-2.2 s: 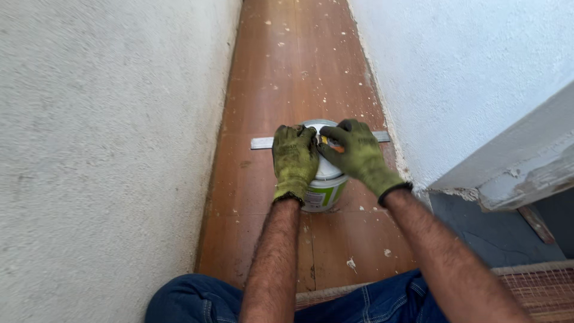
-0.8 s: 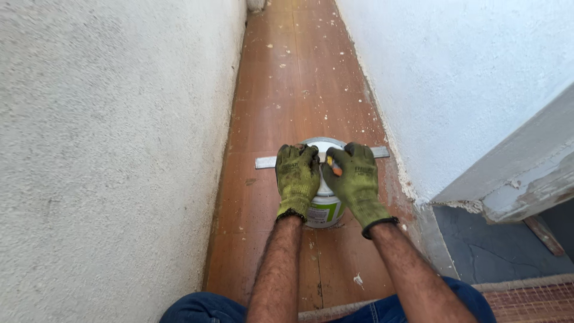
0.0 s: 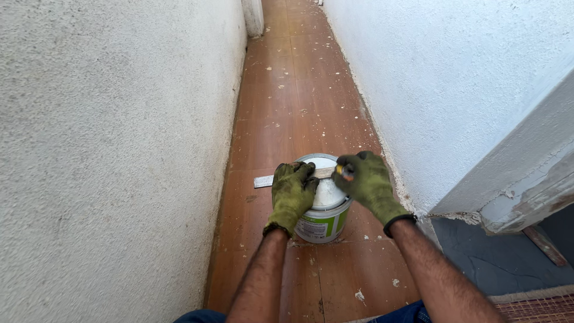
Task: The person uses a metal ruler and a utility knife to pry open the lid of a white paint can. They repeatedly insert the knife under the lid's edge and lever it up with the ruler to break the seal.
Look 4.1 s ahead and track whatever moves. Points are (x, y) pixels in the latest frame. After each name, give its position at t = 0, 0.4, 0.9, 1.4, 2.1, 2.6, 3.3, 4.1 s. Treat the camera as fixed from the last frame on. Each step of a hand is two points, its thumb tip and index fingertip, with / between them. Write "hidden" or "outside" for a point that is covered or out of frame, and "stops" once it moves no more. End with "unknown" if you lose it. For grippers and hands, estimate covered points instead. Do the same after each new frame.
yellow and orange utility knife: (344, 172) (344, 171) (344, 168) (338, 180) (333, 177) (340, 180) stops
left hand: (314, 180)/(311, 168) (239, 112)/(260, 109) (322, 175)/(311, 167) (316, 181)/(310, 166) (450, 151)/(451, 135) (272, 163)/(263, 157) (316, 180)/(312, 170) (315, 181)/(310, 171)
right hand: (336, 178)/(341, 164) (436, 100)/(409, 94) (337, 178)/(341, 160) (331, 183)/(336, 167) (334, 191)/(337, 176) (334, 183)/(337, 168) (333, 183)/(338, 168) (336, 186)/(339, 169)

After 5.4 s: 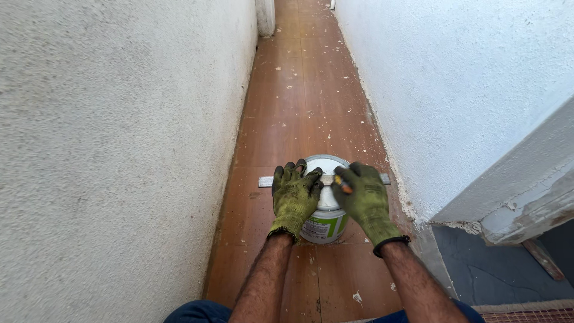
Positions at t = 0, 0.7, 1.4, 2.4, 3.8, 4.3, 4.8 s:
yellow and orange utility knife: (343, 184) (333, 189) (337, 183) (341, 183) (332, 197) stops
right hand: (336, 188)/(338, 171) (332, 192)/(330, 177) (334, 189)/(334, 175) (335, 190)/(336, 178) (326, 196)/(327, 181) (334, 198)/(332, 178) (331, 196)/(327, 178)

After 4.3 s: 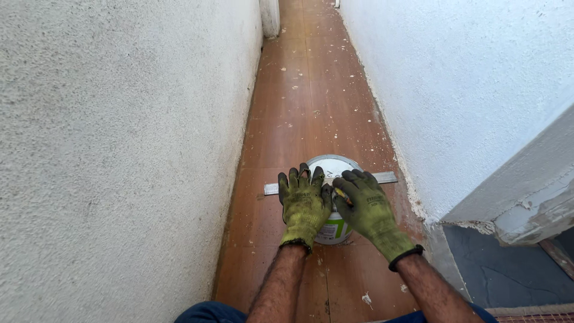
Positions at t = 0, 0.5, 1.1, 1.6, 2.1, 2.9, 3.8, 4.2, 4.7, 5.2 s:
yellow and orange utility knife: (342, 195) (339, 194) (353, 189) (349, 190) (344, 188) (344, 188) (329, 185) (299, 189) (276, 189) (321, 182)
left hand: (326, 186)/(316, 169) (329, 187)/(318, 168) (326, 186)/(317, 170) (327, 189)/(317, 173) (326, 195)/(319, 174) (324, 199)/(316, 178) (275, 187)/(272, 175) (263, 183)/(272, 181) (245, 178)/(273, 182) (268, 180)/(276, 178)
right hand: (343, 198)/(341, 178) (340, 197)/(336, 178) (347, 191)/(347, 177) (341, 193)/(343, 178) (343, 191)/(342, 178) (339, 191)/(338, 178) (323, 191)/(323, 176) (292, 195)/(292, 178) (272, 197)/(268, 178) (313, 185)/(315, 172)

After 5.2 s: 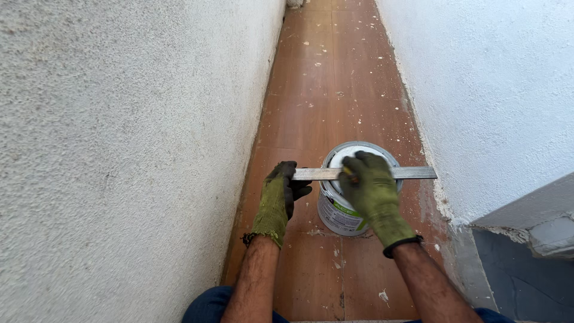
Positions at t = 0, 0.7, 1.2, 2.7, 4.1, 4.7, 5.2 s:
metal ruler: (362, 173) (367, 176) (364, 176) (348, 174) (371, 170) (375, 167) (370, 170)
yellow and orange utility knife: (350, 174) (366, 191) (372, 175) (359, 184) (354, 178) (333, 196) (347, 185)
left hand: (288, 166)/(296, 165) (323, 180)/(313, 166) (325, 186)/(320, 178) (308, 159)/(303, 156) (313, 178)/(318, 191) (312, 175)/(318, 188) (297, 166)/(317, 188)
right hand: (341, 177)/(343, 163) (365, 192)/(368, 176) (363, 178)/(366, 164) (357, 186)/(358, 167) (339, 186)/(346, 166) (329, 199)/(330, 179) (331, 192)/(341, 170)

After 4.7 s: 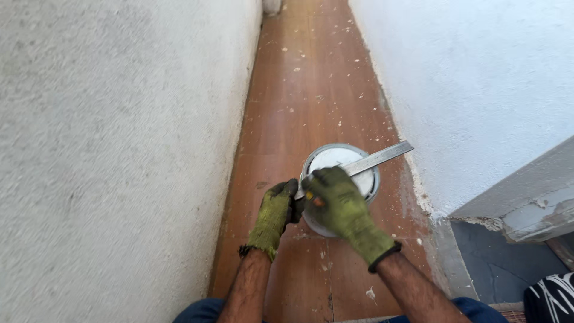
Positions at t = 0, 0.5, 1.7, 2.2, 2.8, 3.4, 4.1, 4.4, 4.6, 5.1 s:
metal ruler: (353, 168) (350, 170) (351, 169) (354, 170) (354, 169) (354, 168) (354, 171) (354, 172) (341, 171) (335, 169)
yellow and orange utility knife: (314, 198) (327, 187) (301, 205) (311, 203) (337, 195) (329, 192) (364, 175) (365, 174) (341, 190) (367, 169)
left hand: (293, 179)/(301, 192) (278, 171)/(300, 192) (285, 179)/(292, 199) (291, 180)/(299, 196) (313, 200)/(303, 178) (313, 191)/(306, 190) (310, 195)/(301, 187) (311, 190)/(312, 189) (290, 191)/(297, 192) (318, 187)/(304, 164)
right hand: (311, 202)/(310, 182) (312, 195)/(320, 172) (301, 207)/(297, 181) (309, 208)/(310, 182) (333, 196)/(335, 175) (324, 194)/(325, 178) (345, 182)/(354, 167) (343, 184)/(356, 168) (331, 195)/(338, 172) (354, 174)/(359, 161)

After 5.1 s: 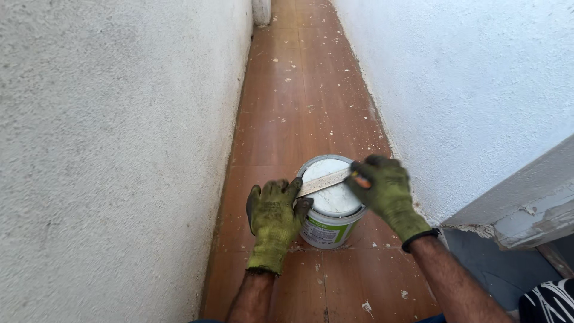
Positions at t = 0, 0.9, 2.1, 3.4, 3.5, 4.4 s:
metal ruler: (328, 180) (330, 195) (293, 205) (292, 203) (291, 203) (288, 200)
yellow and orange utility knife: (360, 179) (369, 170) (355, 180) (366, 178) (365, 176) (362, 179)
left hand: (311, 199)/(297, 176) (290, 212)/(287, 198) (350, 199)/(345, 190) (352, 199)/(343, 188) (349, 200)/(344, 187) (346, 196)/(338, 186)
right hand: (347, 184)/(352, 172) (356, 173)/(365, 159) (354, 159)/(361, 163) (354, 176)/(368, 175) (354, 174)/(365, 174) (349, 175)/(364, 174)

